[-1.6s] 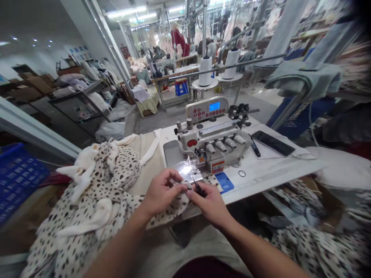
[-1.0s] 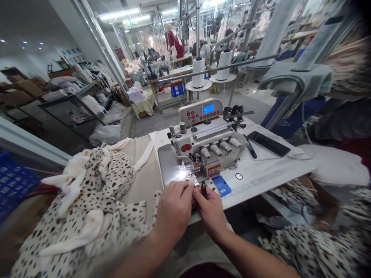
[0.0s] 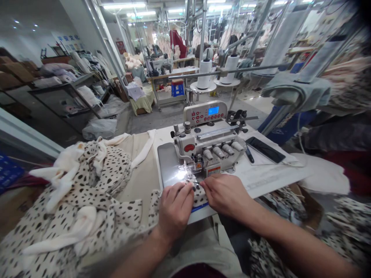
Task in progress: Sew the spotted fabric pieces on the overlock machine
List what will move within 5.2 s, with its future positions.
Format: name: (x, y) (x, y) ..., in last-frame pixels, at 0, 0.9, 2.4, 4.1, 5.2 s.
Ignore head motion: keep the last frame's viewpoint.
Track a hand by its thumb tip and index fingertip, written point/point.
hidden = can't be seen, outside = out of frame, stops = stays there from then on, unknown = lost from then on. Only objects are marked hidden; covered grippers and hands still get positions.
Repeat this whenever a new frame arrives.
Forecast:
long spotted fabric piece: (155, 205) (157, 207) (173, 197) (188, 207) (183, 205)
black thread snips: hidden hidden (195, 207) (221, 246) (205, 204)
left hand: (191, 195)/(196, 192) (191, 195)/(195, 184) (170, 192)/(164, 183) (164, 157)/(173, 155) (163, 157)/(172, 155)
right hand: (204, 183)/(209, 191) (201, 178)/(205, 187) (185, 198)/(178, 197) (210, 252)/(210, 249) (196, 215)/(196, 213)

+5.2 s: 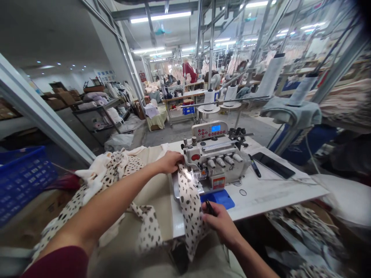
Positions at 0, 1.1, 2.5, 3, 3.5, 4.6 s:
long spotted fabric piece: (190, 208) (185, 209) (191, 181) (191, 181) (189, 179) (195, 183)
black thread snips: (210, 208) (198, 204) (212, 199) (211, 199) (212, 199) (209, 201)
left hand: (174, 166)/(182, 165) (177, 191)/(182, 193) (201, 202)/(204, 194) (201, 202)/(205, 195) (202, 202)/(206, 196) (196, 197)/(200, 194)
right hand: (201, 217)/(202, 216) (187, 208)/(189, 212) (203, 197)/(199, 203) (203, 198)/(199, 203) (203, 197)/(199, 202) (196, 202)/(194, 200)

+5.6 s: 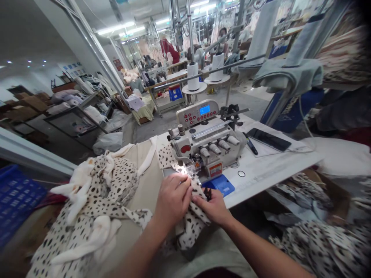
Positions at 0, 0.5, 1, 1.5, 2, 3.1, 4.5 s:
long spotted fabric piece: (194, 208) (187, 207) (191, 207) (189, 215) (183, 173) (191, 183) (175, 174)
left hand: (190, 189)/(194, 182) (183, 179)/(185, 174) (188, 188)/(189, 189) (191, 193)/(195, 193) (194, 192)/(196, 189) (225, 264)/(223, 259) (193, 203)/(199, 196)
right hand: (193, 198)/(192, 198) (191, 197)/(193, 199) (191, 198)/(194, 202) (191, 196)/(195, 203) (193, 195)/(196, 199) (198, 201)/(200, 199) (196, 199)/(193, 201)

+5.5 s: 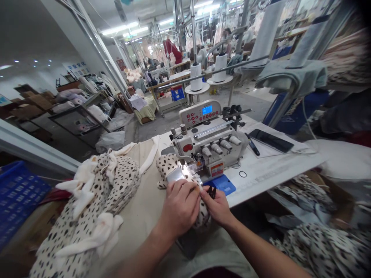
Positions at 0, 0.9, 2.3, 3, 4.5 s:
long spotted fabric piece: (171, 167) (197, 194) (175, 169) stops
black thread snips: (212, 192) (229, 223) (208, 194) stops
left hand: (198, 198)/(202, 190) (191, 191)/(193, 183) (196, 196)/(200, 188) (191, 191)/(195, 184) (197, 196)/(201, 188)
right hand: (201, 191)/(197, 194) (232, 229)/(224, 230) (200, 191)/(201, 201) (205, 197)/(200, 194) (201, 189)/(200, 198)

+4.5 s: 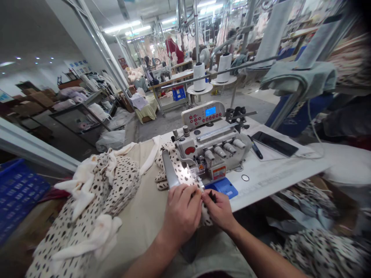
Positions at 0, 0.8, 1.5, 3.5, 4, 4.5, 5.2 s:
long spotted fabric piece: (179, 170) (168, 158) (166, 159) outside outside outside outside
black thread snips: (212, 197) (214, 192) (214, 198) (142, 218) (150, 224) hidden outside
left hand: (199, 201)/(203, 192) (190, 183)/(188, 174) (174, 180)/(176, 174) unknown
right hand: (202, 193)/(201, 203) (202, 190)/(202, 200) (201, 197)/(205, 202) (146, 220)/(138, 207) (157, 227)/(154, 223) unknown

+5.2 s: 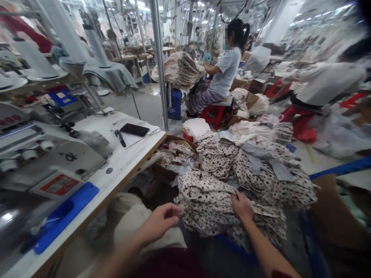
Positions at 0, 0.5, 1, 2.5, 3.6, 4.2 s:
black thread snips: (237, 196) hidden hidden outside outside outside
left hand: (179, 222)/(179, 214) outside outside outside unknown

